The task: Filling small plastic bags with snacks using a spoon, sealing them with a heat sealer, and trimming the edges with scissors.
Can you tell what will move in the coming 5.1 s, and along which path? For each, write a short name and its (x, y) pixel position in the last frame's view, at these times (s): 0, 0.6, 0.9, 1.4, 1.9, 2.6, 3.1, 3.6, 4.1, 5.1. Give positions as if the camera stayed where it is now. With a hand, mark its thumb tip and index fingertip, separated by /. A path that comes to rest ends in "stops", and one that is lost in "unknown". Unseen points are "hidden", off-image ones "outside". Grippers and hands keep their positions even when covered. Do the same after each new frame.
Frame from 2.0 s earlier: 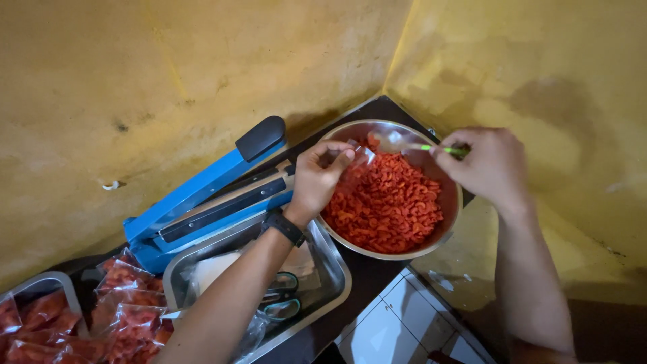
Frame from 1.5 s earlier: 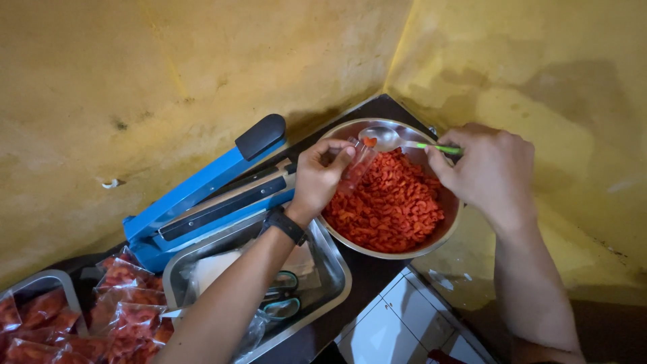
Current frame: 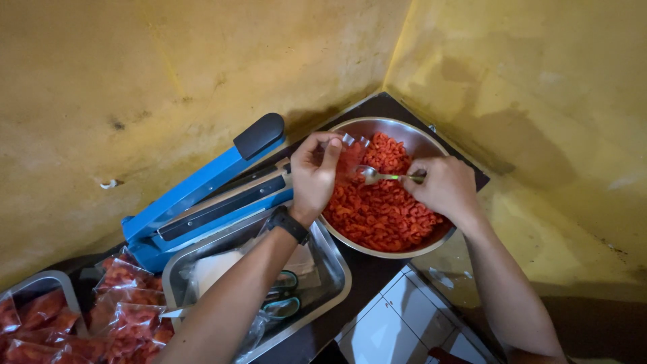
metal spoon with green handle: (394, 177) (395, 174) (411, 152) (411, 140) (412, 139) (413, 142) (415, 146) (411, 147) (409, 139) (389, 185)
small clear plastic snack bag: (352, 158) (351, 160) (354, 164) (358, 167) (359, 169) (359, 171) (359, 171) (363, 172) (365, 171) (361, 164)
left hand: (338, 140)/(345, 139) (341, 141)/(349, 141) (344, 144)/(349, 143) (353, 151)/(356, 147) (352, 150)/(356, 147) (358, 154)/(359, 149) (354, 154)/(355, 150) (359, 157)/(359, 149) (358, 162)/(361, 149) (360, 150)/(358, 143)
right hand: (411, 182)/(412, 179) (413, 179)/(418, 174) (433, 162)/(435, 158) (433, 150)/(440, 145) (435, 148)/(441, 143) (436, 152)/(442, 146) (442, 150)/(449, 142) (439, 149)/(440, 144) (433, 138)/(440, 140) (409, 190)/(411, 184)

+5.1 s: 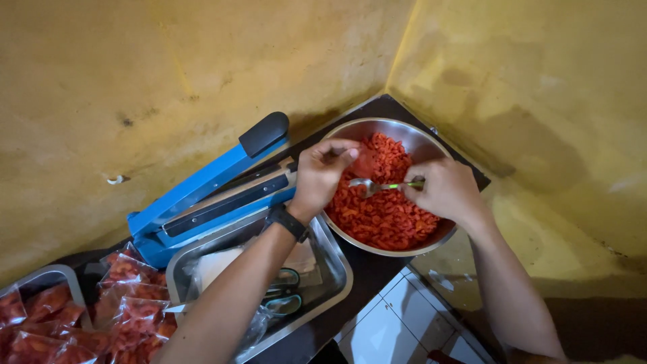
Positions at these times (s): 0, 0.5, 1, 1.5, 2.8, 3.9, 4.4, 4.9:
metal spoon with green handle: (389, 186) (400, 177) (421, 153) (419, 153) (419, 154) (400, 195) stops
small clear plastic snack bag: (361, 165) (358, 167) (365, 184) (365, 182) (369, 181) (357, 181) (230, 220) (144, 286)
left hand: (361, 151)/(359, 144) (355, 150)/(354, 143) (361, 168)/(366, 163) (361, 167)/(365, 162) (366, 167)/(368, 159) (344, 177)/(348, 154) (245, 233)/(241, 219) (137, 279)/(136, 273)
right hand: (408, 191)/(411, 185) (426, 185)/(426, 176) (447, 160)/(452, 151) (447, 160)/(449, 149) (444, 168)/(446, 160) (376, 172)/(375, 169) (261, 203)/(257, 204) (144, 264)/(150, 258)

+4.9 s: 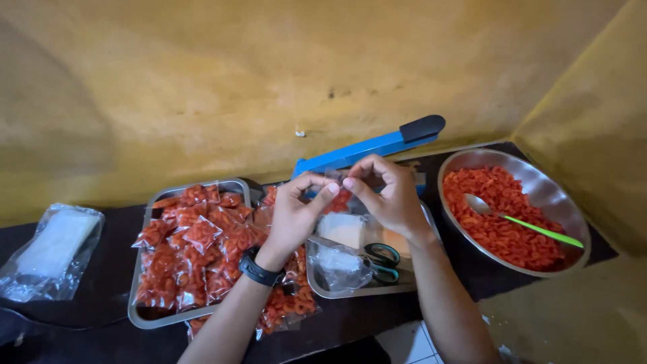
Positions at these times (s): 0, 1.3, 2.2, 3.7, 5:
small clear plastic snack bag: (340, 196) (331, 217) (403, 208) (363, 217) (353, 217)
left hand: (337, 190)/(338, 186) (326, 208)/(326, 208) (313, 202)/(318, 195) (321, 210)/(317, 187) (343, 217)/(341, 213)
right hand: (348, 181)/(351, 180) (342, 213)/(342, 212) (391, 203)/(392, 205) (367, 212)/(368, 214) (363, 216)/(362, 210)

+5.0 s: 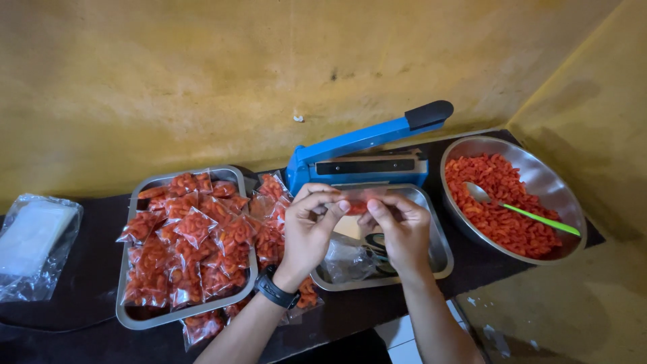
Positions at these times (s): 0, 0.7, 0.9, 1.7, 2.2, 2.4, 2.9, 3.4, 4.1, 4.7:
small clear plastic snack bag: (358, 203) (351, 200) (348, 201) (352, 214) (360, 215) (354, 216) (373, 208) (372, 207) (350, 222) (360, 215)
left hand: (348, 203)/(347, 199) (340, 204)/(336, 206) (353, 214)/(327, 179) (352, 213)/(346, 190) (365, 226)/(357, 202) (357, 218)/(357, 204) (368, 224)/(368, 225) (361, 226)/(355, 228) (341, 207)/(349, 213) (345, 213)/(347, 218)
right hand: (368, 202)/(367, 196) (371, 210)/(370, 210) (358, 217)/(363, 215) (365, 219)/(362, 226) (380, 208)/(377, 211) (372, 213)/(368, 215) (386, 212)/(388, 207) (375, 219)/(383, 210) (358, 230)/(361, 223) (367, 225)/(371, 218)

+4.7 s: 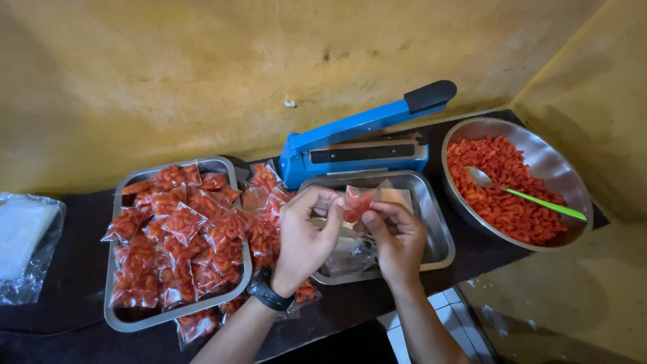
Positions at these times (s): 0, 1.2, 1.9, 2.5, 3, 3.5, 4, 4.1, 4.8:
small clear plastic snack bag: (357, 203) (345, 213) (371, 195) (405, 201) (442, 201) (455, 192) (434, 198) (426, 186) (385, 158)
left hand: (341, 202)/(343, 207) (331, 192)/(336, 202) (353, 207)/(349, 217) (396, 208)/(391, 203) (433, 193)/(429, 196) (441, 176)/(439, 184) (425, 191)/(430, 180) (416, 183)/(417, 174) (370, 146)/(366, 137)
right hand: (365, 213)/(369, 206) (351, 220)/(356, 211) (377, 204)/(381, 198) (409, 204)/(413, 189) (456, 191)/(455, 197) (480, 175)/(470, 190) (455, 168)/(445, 164) (484, 171)/(468, 164) (392, 162)/(397, 157)

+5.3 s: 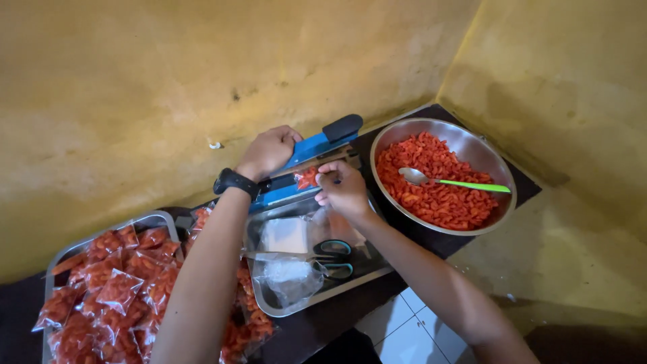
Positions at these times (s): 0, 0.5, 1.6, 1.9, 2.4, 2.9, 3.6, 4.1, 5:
left hand: (291, 138)/(300, 143) (294, 146)/(305, 151) (295, 147)/(301, 152) (295, 145)/(305, 146) (300, 151)/(300, 156) (301, 149)/(303, 150) (297, 149)/(300, 150) (300, 157)/(303, 150) (297, 154)/(301, 157)
right hand: (319, 178)/(320, 173) (318, 175)/(319, 175) (330, 168)/(338, 160) (345, 115)/(349, 123) (334, 128)/(337, 134) (331, 127)/(335, 131) (336, 134)/(339, 140) (332, 134)/(339, 140) (330, 124)/(332, 125)

